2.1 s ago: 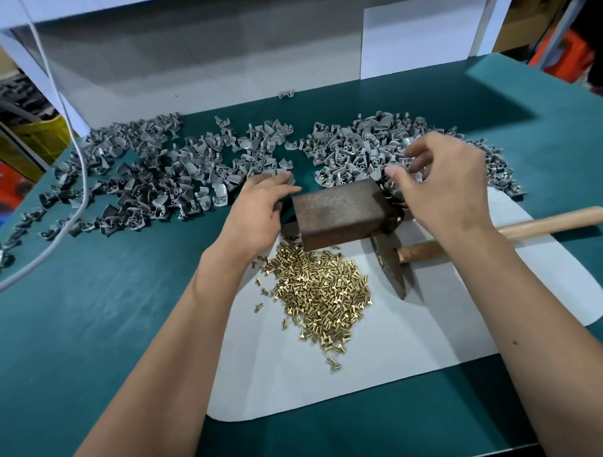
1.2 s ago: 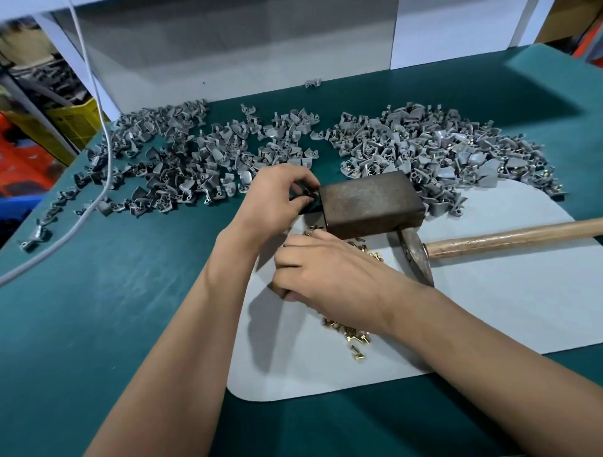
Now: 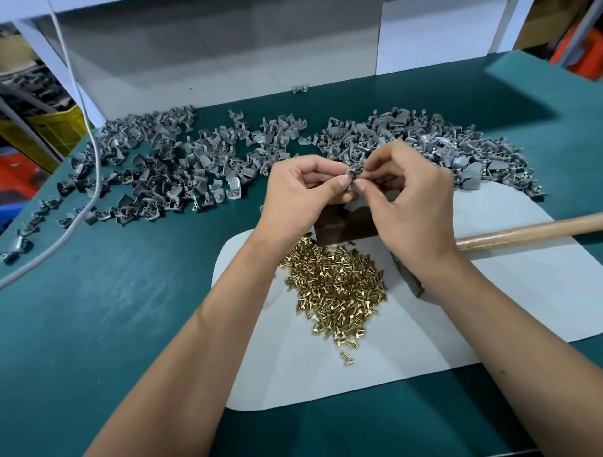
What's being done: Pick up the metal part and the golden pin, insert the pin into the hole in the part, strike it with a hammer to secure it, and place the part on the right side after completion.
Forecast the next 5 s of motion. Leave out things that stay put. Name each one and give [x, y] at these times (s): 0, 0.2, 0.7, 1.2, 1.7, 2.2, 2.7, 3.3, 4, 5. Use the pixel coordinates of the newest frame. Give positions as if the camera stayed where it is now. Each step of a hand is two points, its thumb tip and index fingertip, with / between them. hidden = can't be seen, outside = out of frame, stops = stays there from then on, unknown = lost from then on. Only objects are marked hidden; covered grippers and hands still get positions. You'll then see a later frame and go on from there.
wooden-handled hammer: [495, 238] [495, 238] [495, 238] [495, 238] [495, 238] [495, 238] [495, 238] [495, 238] [525, 210] [530, 208]
gray metal part: [351, 179] [352, 180] [367, 184] [355, 183] [350, 183] [351, 182] [349, 188] [361, 196] stops
golden pin: [357, 176] [360, 176] [371, 180] [361, 181] [356, 181] [356, 181] [353, 189] [365, 196] [356, 198] [357, 198]
left hand: [345, 184]/[346, 177] [345, 188]/[347, 178] [357, 191]/[361, 181] [357, 201]/[352, 176] [348, 193]/[350, 181] [355, 202]/[350, 172] [353, 208]/[347, 183] [367, 204]/[357, 194] [350, 207]/[344, 206] [351, 208]/[345, 206]
right hand: [359, 177]/[367, 167] [362, 180]/[375, 163] [379, 186]/[388, 175] [367, 185]/[377, 165] [365, 181]/[363, 175] [364, 182]/[364, 180] [366, 190]/[363, 190] [373, 191]/[371, 191] [423, 220]/[428, 223] [389, 142]/[396, 152]

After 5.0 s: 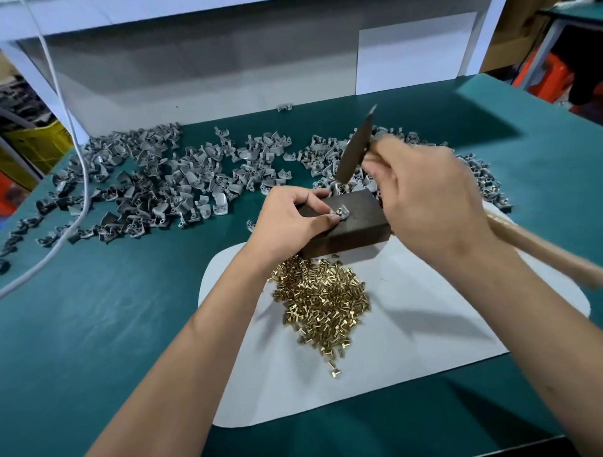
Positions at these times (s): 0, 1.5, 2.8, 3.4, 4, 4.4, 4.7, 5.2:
wooden-handled hammer: [490, 221] [516, 213] [454, 247] stops
gray metal part: [341, 213] [340, 212] [335, 200] [398, 185] hidden hidden hidden hidden
gray metal part: [220, 204] [220, 204] [220, 204] [231, 210] [241, 217] [263, 213] [268, 207] [304, 189]
golden pin: hidden hidden hidden hidden hidden hidden [277, 276] [318, 204]
left hand: [335, 222]/[329, 220] [336, 222]/[330, 221] [320, 187]/[319, 203] [270, 215]/[275, 204] [242, 206]/[234, 200] [274, 217]/[268, 207] [282, 203]/[278, 202] [315, 196]/[304, 177]
right hand: [367, 161]/[374, 170] [371, 160]/[386, 175] [334, 212]/[345, 207] [375, 175]/[398, 195] [249, 298]/[230, 283] [278, 291]/[262, 294] [284, 275]/[283, 274] [322, 206]/[323, 199]

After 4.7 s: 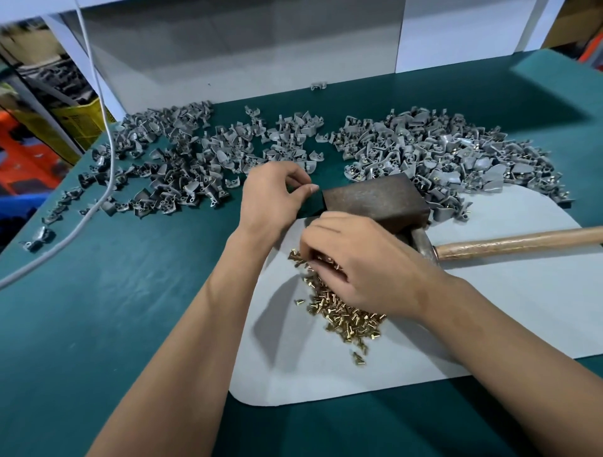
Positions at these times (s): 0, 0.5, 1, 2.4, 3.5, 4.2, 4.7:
gray metal part: [300, 188] [340, 170] [358, 179] [371, 173] [376, 183] [376, 173] [386, 166]
golden pin: [306, 260] [353, 188] [367, 179] [374, 171] [380, 183] [380, 177] [390, 165]
left hand: [312, 186]/[308, 185] [349, 179]/[338, 159] [363, 198]/[354, 160] [373, 195]/[366, 168] [378, 203]/[373, 176] [373, 186]/[369, 169] [383, 188]/[374, 170]
right hand: [313, 260]/[312, 258] [357, 190]/[358, 182] [374, 176]/[375, 169] [382, 174]/[376, 166] [387, 183]/[380, 180] [387, 176]/[387, 172] [399, 164]/[399, 167]

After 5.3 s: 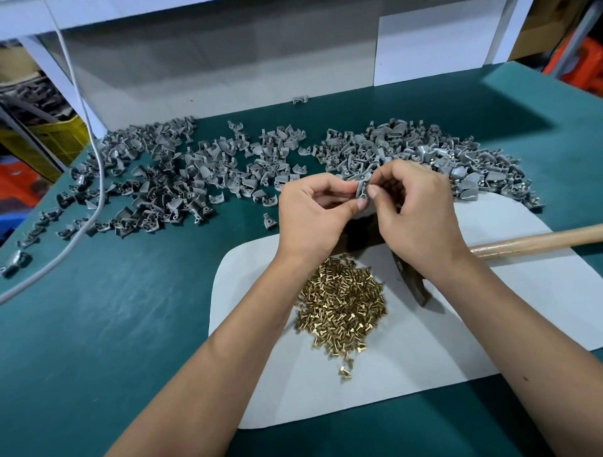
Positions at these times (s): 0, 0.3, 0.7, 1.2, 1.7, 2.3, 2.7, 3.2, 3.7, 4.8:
wooden-handled hammer: [501, 249] [501, 249] [501, 249] [531, 253] [508, 220] [493, 233] [501, 216] [503, 221] [522, 211] [475, 268]
gray metal part: [363, 190] [364, 193] [354, 192] [358, 210] [359, 210] [356, 211] [356, 212] [358, 209] [356, 209] [406, 174]
golden pin: [367, 188] [368, 191] [354, 191] [357, 207] [358, 208] [357, 208] [357, 208] [356, 208] [356, 208] hidden
left hand: [364, 207]/[357, 193] [364, 210]/[360, 198] [366, 204]/[353, 182] [352, 212]/[352, 203] [349, 215]/[348, 213] [351, 216]/[349, 212] [351, 216]/[350, 211] [351, 215]/[350, 210] [352, 216]/[351, 211] [286, 189]/[297, 184]
right hand: [375, 187]/[372, 187] [375, 189]/[369, 190] [384, 189]/[383, 194] [444, 273]/[447, 261] [397, 178]/[419, 200] [378, 182]/[393, 196] [378, 182]/[395, 195] [383, 166]/[397, 180] [387, 180]/[416, 193] [396, 179]/[400, 155]

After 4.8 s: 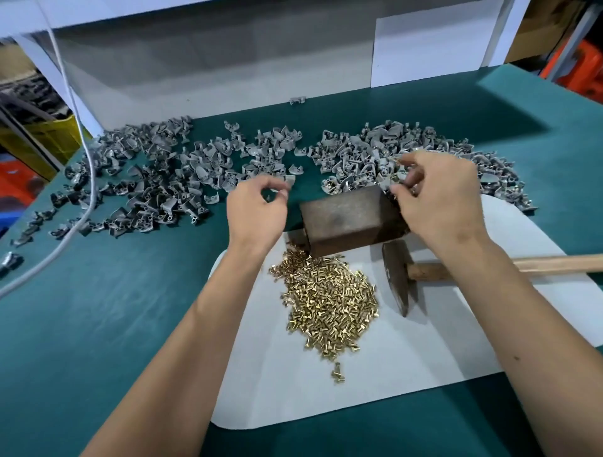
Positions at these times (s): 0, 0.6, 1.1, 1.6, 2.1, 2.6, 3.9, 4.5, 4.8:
gray metal part: hidden [268, 203] [278, 206] [312, 185] [333, 193] [341, 187] [340, 191] [353, 185] [353, 185]
golden pin: hidden hidden hidden [326, 200] [337, 191] [344, 187] [345, 189] [358, 182] [358, 184]
left hand: [280, 190]/[291, 185] [264, 210]/[276, 201] [282, 194]/[275, 195] [310, 171]/[311, 173] [324, 188]/[334, 179] [331, 192]/[334, 174] [331, 192]/[338, 183] [354, 200]/[351, 181] [353, 203]/[350, 185]
right hand: [390, 181]/[394, 157] [280, 282]/[274, 265] [284, 287]/[282, 284] [332, 202]/[327, 195] [342, 197]/[346, 181] [347, 191]/[351, 177] [355, 190]/[351, 180] [366, 180]/[364, 181] [366, 183]/[364, 182]

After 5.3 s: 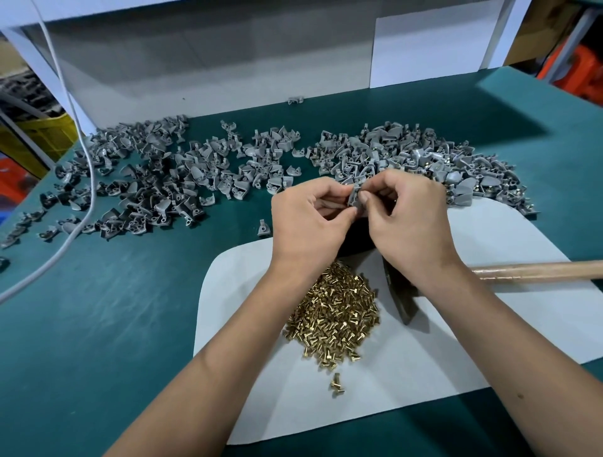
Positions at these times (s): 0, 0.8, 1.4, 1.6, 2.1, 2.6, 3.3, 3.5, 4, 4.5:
wooden-handled hammer: [501, 274] [523, 267] [511, 202] [498, 209] [485, 230] [499, 202] [494, 219] [499, 203] [520, 238] [521, 256]
gray metal part: [354, 197] [351, 214] [352, 212] [351, 214] [351, 216] [352, 212] [351, 212] [351, 211] [352, 211] [347, 204]
golden pin: [359, 194] [350, 212] [351, 211] [350, 214] [350, 212] [350, 211] [350, 211] [350, 210] [351, 210] hidden
left hand: [356, 211]/[358, 196] [341, 212]/[341, 208] [341, 215]/[342, 215] [340, 216]/[340, 216] [339, 216]/[341, 215] [342, 215]/[340, 215] [342, 215]/[340, 215] [342, 215]/[342, 214] [343, 212]/[348, 216] [339, 197]/[344, 207]
right hand: [366, 192]/[359, 191] [423, 285]/[429, 272] [399, 148]/[401, 172] [369, 178]/[396, 198] [366, 177]/[377, 190] [378, 157]/[393, 172] [370, 159]/[380, 168] [372, 183]/[387, 193] [407, 272]/[415, 267] [349, 209]/[351, 204]

